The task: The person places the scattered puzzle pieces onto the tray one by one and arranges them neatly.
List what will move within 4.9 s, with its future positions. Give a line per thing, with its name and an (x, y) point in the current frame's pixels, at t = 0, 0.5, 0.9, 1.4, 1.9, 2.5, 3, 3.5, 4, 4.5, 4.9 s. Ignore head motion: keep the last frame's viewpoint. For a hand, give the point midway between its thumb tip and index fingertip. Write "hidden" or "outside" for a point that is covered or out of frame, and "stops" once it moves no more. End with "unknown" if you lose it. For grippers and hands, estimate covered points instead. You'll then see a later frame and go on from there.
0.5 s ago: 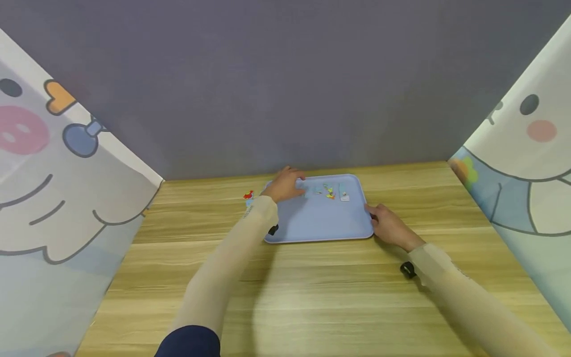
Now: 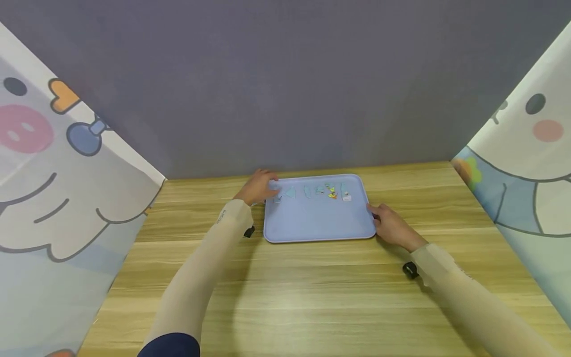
red puzzle piece: (251, 194) (251, 194) (250, 194) (249, 198) (248, 199) (249, 199) (258, 203) (275, 212) stops
left hand: (277, 187) (252, 196) (249, 198) (249, 200) (247, 201) (247, 203) (257, 207) (273, 217) (277, 218) (267, 207) (260, 206)

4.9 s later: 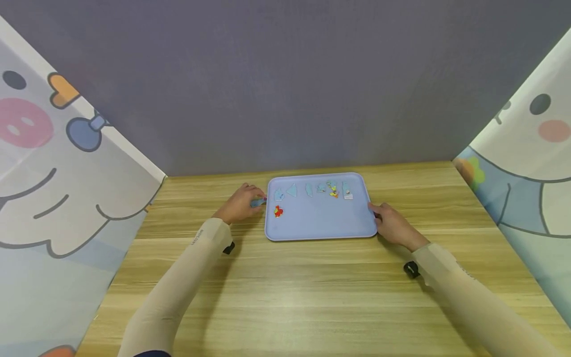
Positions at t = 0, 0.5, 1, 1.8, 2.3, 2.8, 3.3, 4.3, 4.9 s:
light blue puzzle piece: (257, 202) (256, 202) (256, 205) (256, 207) (256, 220) (256, 218) (257, 215) (255, 215) (257, 209)
left hand: (261, 204) (254, 206) (255, 208) (255, 206) (256, 207) (254, 218) (256, 216) (256, 217) (256, 212)

